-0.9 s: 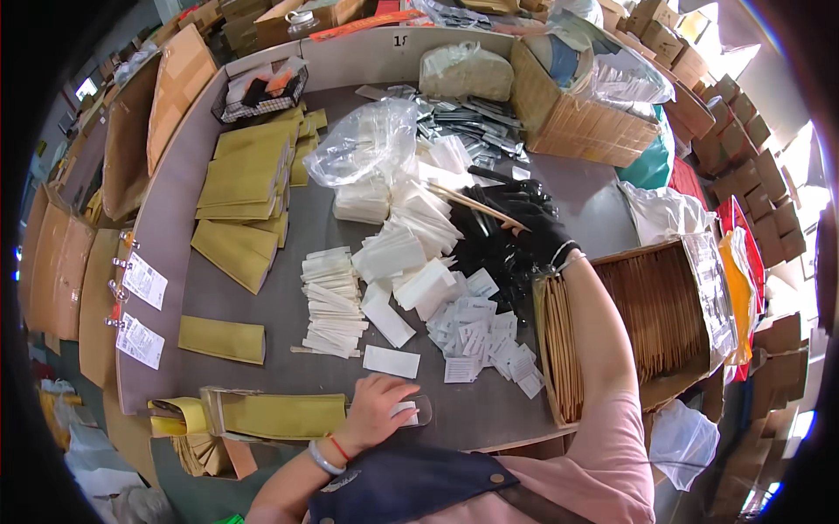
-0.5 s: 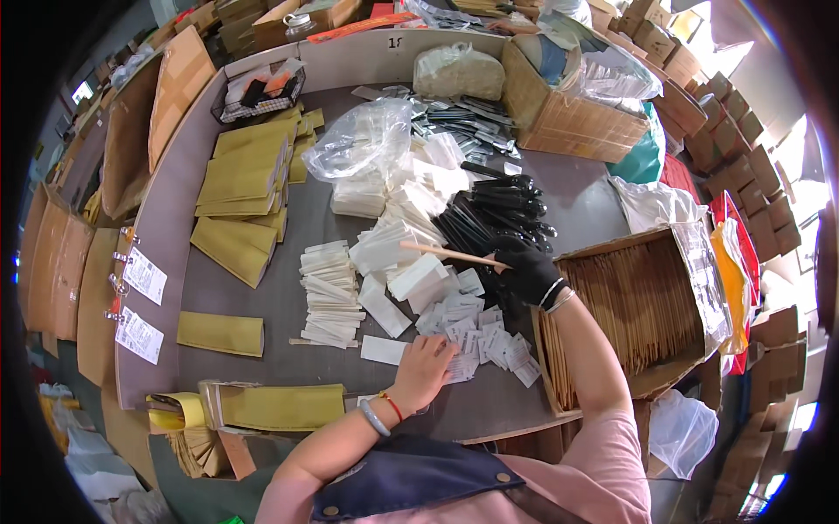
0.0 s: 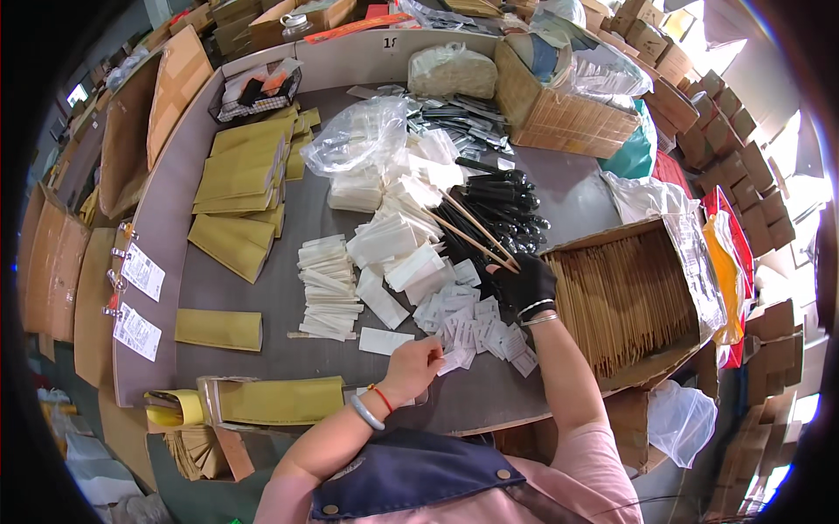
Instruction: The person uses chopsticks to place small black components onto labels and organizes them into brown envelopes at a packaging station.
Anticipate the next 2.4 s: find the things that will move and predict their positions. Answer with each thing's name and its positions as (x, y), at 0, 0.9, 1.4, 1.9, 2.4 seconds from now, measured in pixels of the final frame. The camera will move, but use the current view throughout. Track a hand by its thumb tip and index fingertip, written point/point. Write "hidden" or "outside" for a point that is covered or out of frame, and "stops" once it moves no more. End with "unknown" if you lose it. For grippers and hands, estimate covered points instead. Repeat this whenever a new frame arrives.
pair of wooden chopsticks: (476, 236) (515, 224) (386, 354) (402, 392) hidden
small white printed packet: (450, 362) (410, 369) (387, 398) (387, 398) hidden
brown paper envelope: (281, 401) (281, 401) (281, 401) (279, 401) (309, 398)
left hand: (442, 363)/(437, 356) (397, 363)/(394, 360) (366, 425)/(371, 405) (352, 420)/(344, 382) (382, 412)/(381, 373)
right hand: (494, 268)/(506, 263) (513, 283)/(518, 290) (428, 382)/(431, 374) (450, 392)/(429, 378) (401, 404)/(403, 386)

